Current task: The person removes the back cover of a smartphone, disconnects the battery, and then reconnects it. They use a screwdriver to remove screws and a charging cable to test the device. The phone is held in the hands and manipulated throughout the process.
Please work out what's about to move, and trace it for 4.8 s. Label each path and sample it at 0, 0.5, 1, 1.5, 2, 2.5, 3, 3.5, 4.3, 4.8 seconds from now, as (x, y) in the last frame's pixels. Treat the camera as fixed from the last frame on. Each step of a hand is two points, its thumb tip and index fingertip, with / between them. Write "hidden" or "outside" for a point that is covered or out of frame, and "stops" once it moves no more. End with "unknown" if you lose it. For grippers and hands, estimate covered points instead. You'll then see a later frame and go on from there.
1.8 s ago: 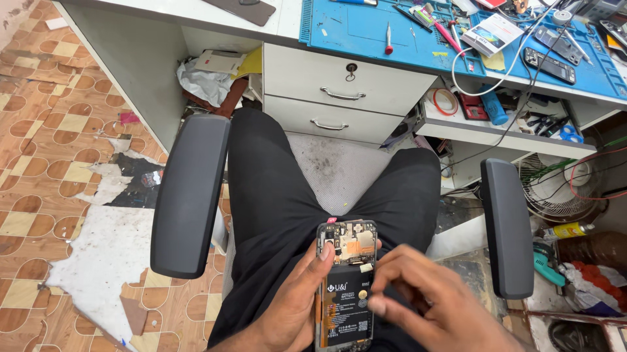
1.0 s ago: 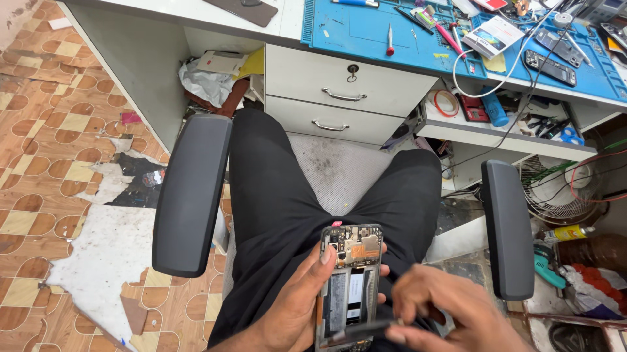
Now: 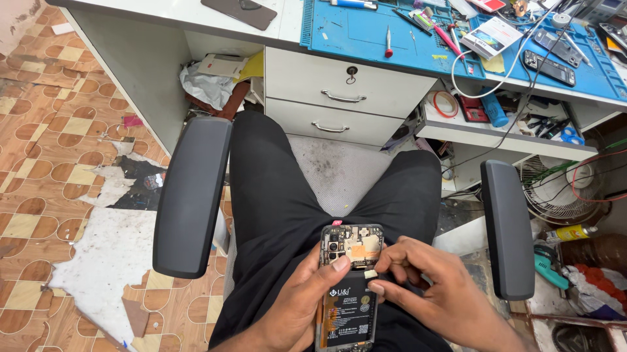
opened smartphone with exposed circuit board: (349, 288) (342, 285) (350, 292) (353, 303) (364, 321) (370, 338) (371, 333) (370, 333) (370, 339) (372, 340)
black U&i phone battery: (349, 308) (371, 329) (410, 261) (408, 285) (420, 302) (412, 308) (412, 304) (411, 304) (409, 311) (411, 312)
left hand: (341, 255)/(363, 242) (345, 248)/(363, 238) (355, 275)/(366, 255) (359, 294)/(354, 267) (366, 332)/(358, 292) (367, 351)/(356, 311) (367, 349)/(358, 306) (369, 349)/(358, 308) (367, 350)/(355, 314) (368, 351)/(356, 316)
right hand: (375, 291)/(384, 272) (401, 328)/(403, 300) (415, 228)/(407, 207) (375, 301)/(383, 258) (382, 324)/(399, 290) (381, 339)/(396, 309) (380, 334)/(398, 304) (382, 336)/(398, 306) (393, 330)/(397, 310) (392, 326)/(397, 311)

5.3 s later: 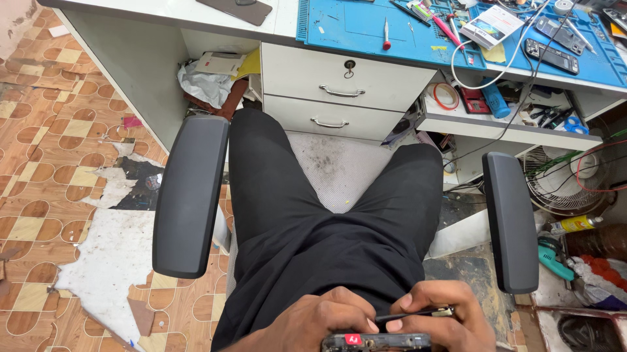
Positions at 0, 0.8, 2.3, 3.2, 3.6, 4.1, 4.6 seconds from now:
opened smartphone with exposed circuit board: (375, 343) (365, 325) (336, 280) (348, 279) stops
black U&i phone battery: (413, 316) (410, 298) (426, 224) (354, 273) (355, 272) (351, 290) (351, 294)
left hand: (365, 348)/(358, 318) (373, 326)/(357, 302) (339, 254)/(344, 241) (297, 221)/(352, 229) (308, 221)/(358, 236) (324, 229)/(357, 235) (327, 237)/(352, 228)
right hand: (390, 324)/(397, 312) (386, 319)/(397, 296) (434, 226)/(441, 183) (355, 276)/(348, 244) (365, 268)/(357, 238) (355, 283)/(345, 248) (357, 302)/(356, 262)

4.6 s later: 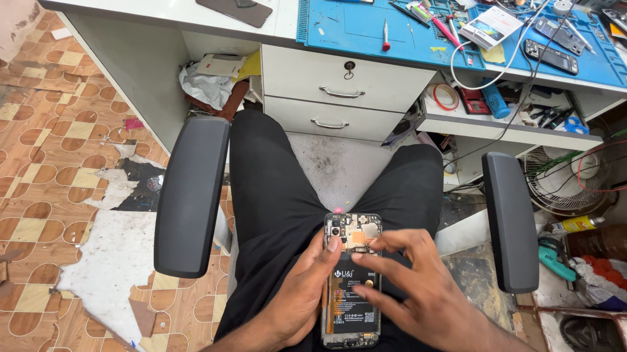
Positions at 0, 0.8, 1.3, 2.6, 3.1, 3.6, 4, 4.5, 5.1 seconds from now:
opened smartphone with exposed circuit board: (352, 281) (349, 278) (343, 266) (343, 266) (344, 265) (346, 266) (345, 266) (350, 272) (354, 276)
black U&i phone battery: (353, 293) (350, 290) (345, 277) (344, 278) (344, 275) (346, 276) (345, 276) (351, 287) (353, 296)
left hand: (328, 236)/(353, 228) (325, 234)/(356, 228) (306, 222)/(367, 228) (312, 217)/(370, 236) (306, 216)/(369, 236) (311, 216)/(371, 239) (312, 216)/(371, 239) (353, 248)/(365, 236) (356, 261)/(365, 244)
right hand: (359, 301)/(357, 261) (352, 330)/(358, 290) (363, 298)/(377, 253) (357, 308)/(359, 279) (354, 319)/(348, 296) (350, 319)/(358, 305) (359, 322)/(363, 311) (396, 250)/(395, 226) (381, 258)/(377, 244)

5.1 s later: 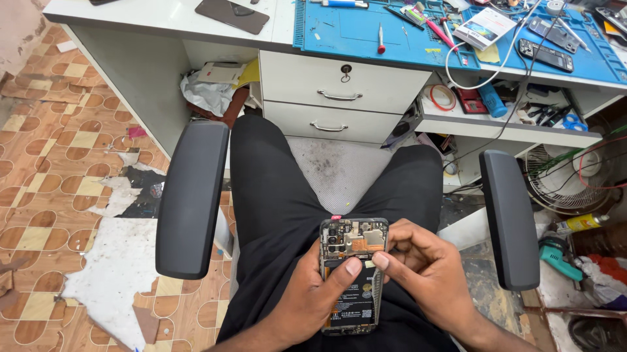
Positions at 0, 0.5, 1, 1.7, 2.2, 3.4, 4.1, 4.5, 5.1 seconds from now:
opened smartphone with exposed circuit board: (353, 277) (361, 296) (365, 327) (366, 348) (362, 321) (366, 348) (349, 278) (335, 265) (337, 265)
black U&i phone battery: (353, 296) (361, 320) hidden hidden hidden hidden (351, 303) (339, 282) (339, 282)
left hand: (354, 261)/(364, 245) (374, 303)/(365, 275) (383, 335)/(368, 309) (362, 349)/(367, 328) (379, 336)/(364, 305) (368, 345)/(370, 325) (361, 271)/(359, 256) (342, 247)/(340, 234) (348, 252)/(346, 239)
right hand: (379, 258)/(376, 244) (390, 296)/(397, 271) (388, 332)/(400, 304) (410, 342)/(400, 324) (384, 327)/(398, 302) (412, 340)/(402, 320) (374, 284)/(375, 255) (357, 317)/(357, 276) (358, 312)/(359, 273)

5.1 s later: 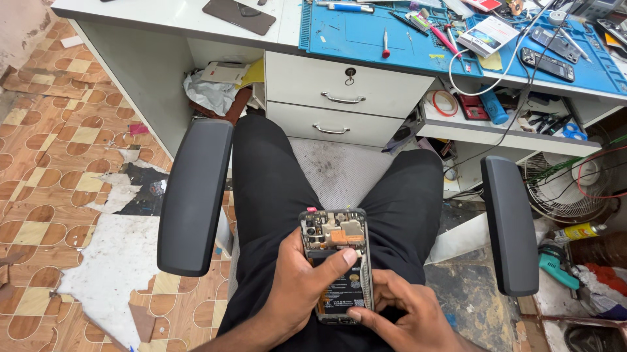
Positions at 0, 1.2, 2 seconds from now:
black U&i phone battery: (340, 284) (342, 296) (337, 268)
left hand: (350, 253)/(348, 240) (339, 273)/(343, 256) (291, 208)/(351, 209)
right hand: (357, 314)/(360, 275) (355, 319)/(361, 283) (361, 274)/(341, 272)

